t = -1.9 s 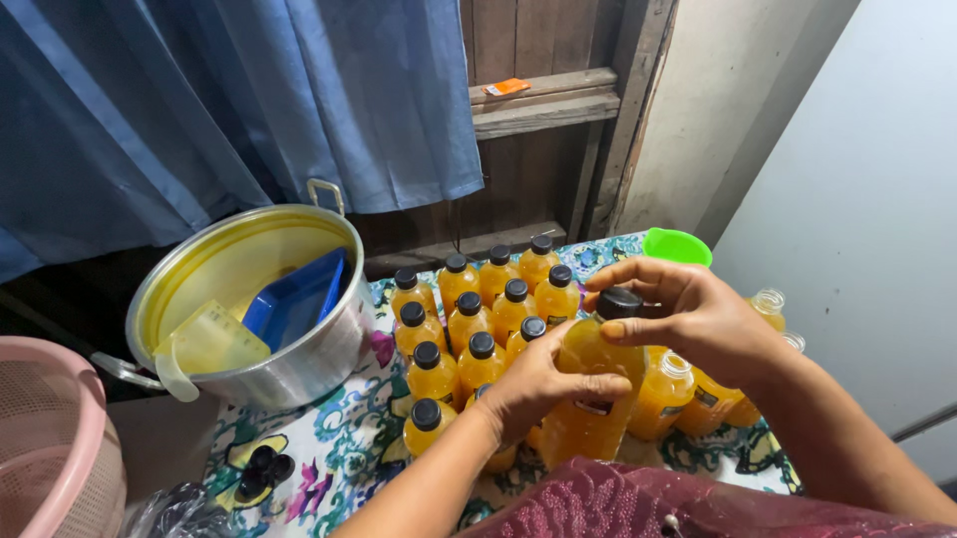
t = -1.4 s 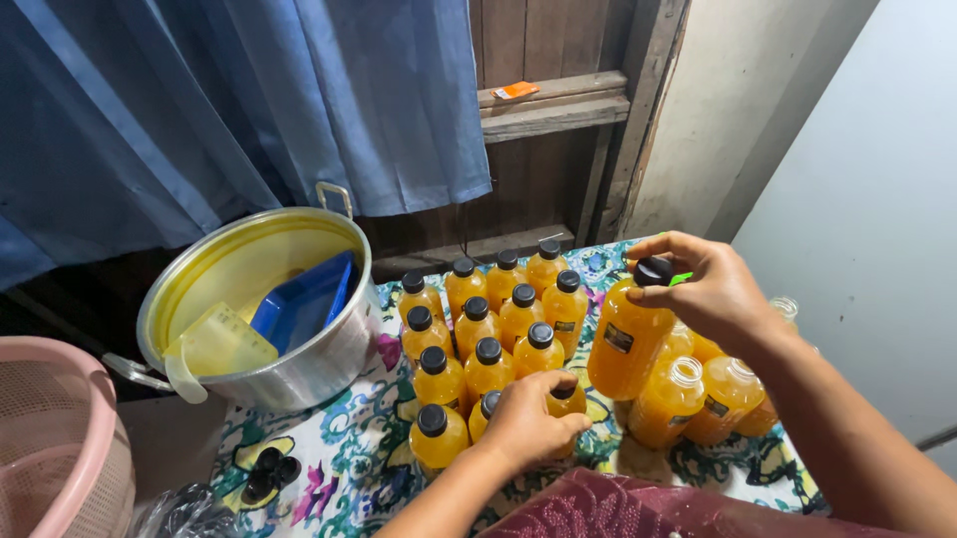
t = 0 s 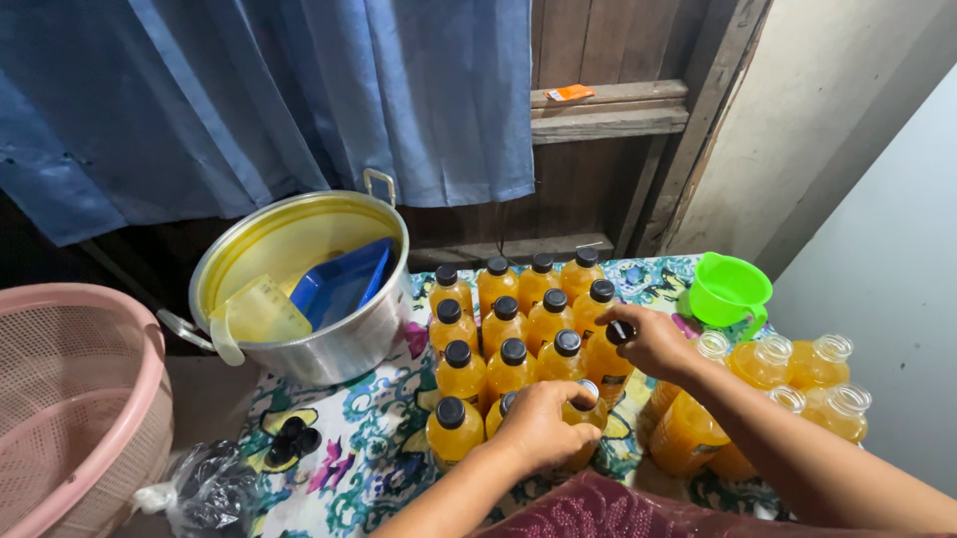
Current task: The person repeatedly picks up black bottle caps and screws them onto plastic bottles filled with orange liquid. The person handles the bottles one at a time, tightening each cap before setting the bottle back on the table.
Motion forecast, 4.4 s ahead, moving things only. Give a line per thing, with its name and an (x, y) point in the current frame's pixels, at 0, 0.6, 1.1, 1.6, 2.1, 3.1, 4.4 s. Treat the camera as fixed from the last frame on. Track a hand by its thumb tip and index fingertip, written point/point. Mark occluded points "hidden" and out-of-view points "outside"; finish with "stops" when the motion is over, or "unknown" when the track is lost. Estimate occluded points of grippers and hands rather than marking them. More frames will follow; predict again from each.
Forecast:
left hand: (598, 434)/(590, 405) (505, 387)/(507, 380) (356, 438)/(346, 422) (338, 484)/(327, 456) (340, 482)/(336, 454) (416, 341)/(415, 331) (683, 425)/(671, 415)
right hand: (623, 351)/(603, 321) (522, 337)/(513, 311) (366, 420)/(347, 392) (364, 456)/(349, 426) (356, 467)/(344, 435) (396, 367)/(396, 324) (709, 400)/(698, 376)

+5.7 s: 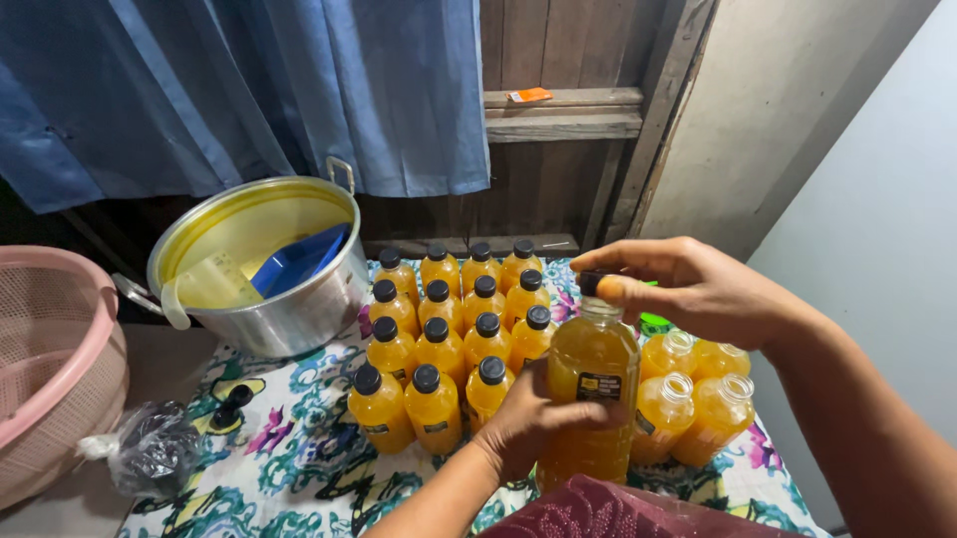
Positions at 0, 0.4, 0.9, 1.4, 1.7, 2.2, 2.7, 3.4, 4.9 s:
plastic bottle of orange liquid: (589, 396) (592, 393) (590, 393) (588, 397) (585, 393) (586, 389) (589, 392) (586, 393) (596, 375)
left hand: (612, 412)/(616, 367) (618, 410)/(620, 366) (614, 407)/(620, 370) (607, 413)/(618, 374) (605, 409)/(616, 373) (605, 397)/(617, 367) (608, 405)/(622, 378) (601, 404)/(615, 379) (611, 375)/(633, 367)
right hand: (605, 293)/(575, 269) (624, 281)/(588, 273) (621, 285)/(598, 278) (634, 293)/(605, 281) (614, 296)/(598, 287) (611, 282)/(590, 272) (638, 279)/(609, 264) (622, 289)/(592, 269) (632, 266)/(602, 253)

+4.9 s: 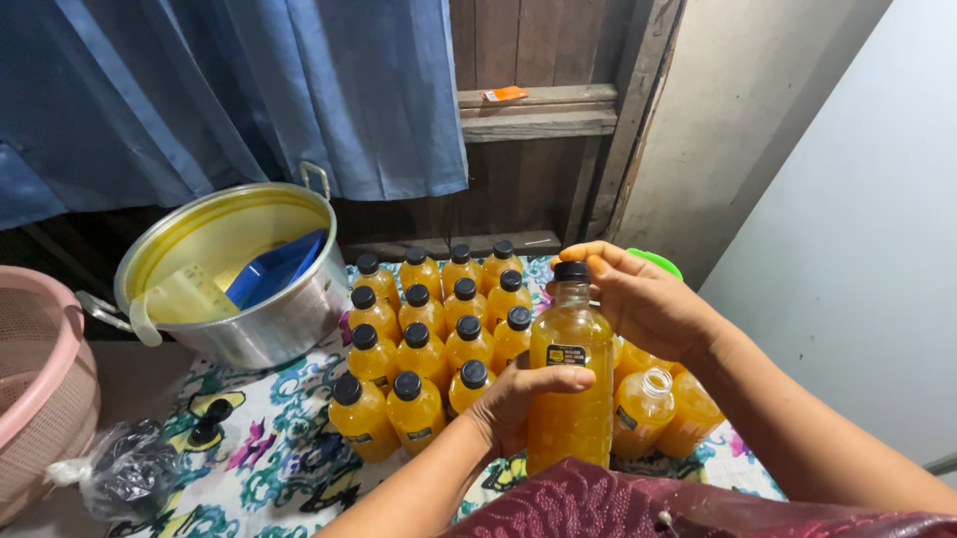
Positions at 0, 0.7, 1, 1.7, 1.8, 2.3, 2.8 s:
plastic bottle of orange liquid: (570, 377) (573, 396) (577, 390) (574, 378) (573, 378) (569, 379) (563, 377)
black bottle cap: (570, 271) (577, 297) (581, 289) (583, 282) (582, 281) (578, 278) (578, 311)
left hand: (580, 378)/(603, 368) (586, 402)/(602, 379) (592, 392)/(606, 369) (587, 380)/(604, 358) (587, 380)/(603, 357) (583, 378)/(593, 349) (517, 371)/(519, 332)
right hand: (598, 267)/(569, 255) (589, 291)/(577, 282) (592, 274)/(578, 274) (618, 256)/(576, 255) (615, 261)/(573, 253) (573, 293)/(561, 266) (561, 338)/(556, 309)

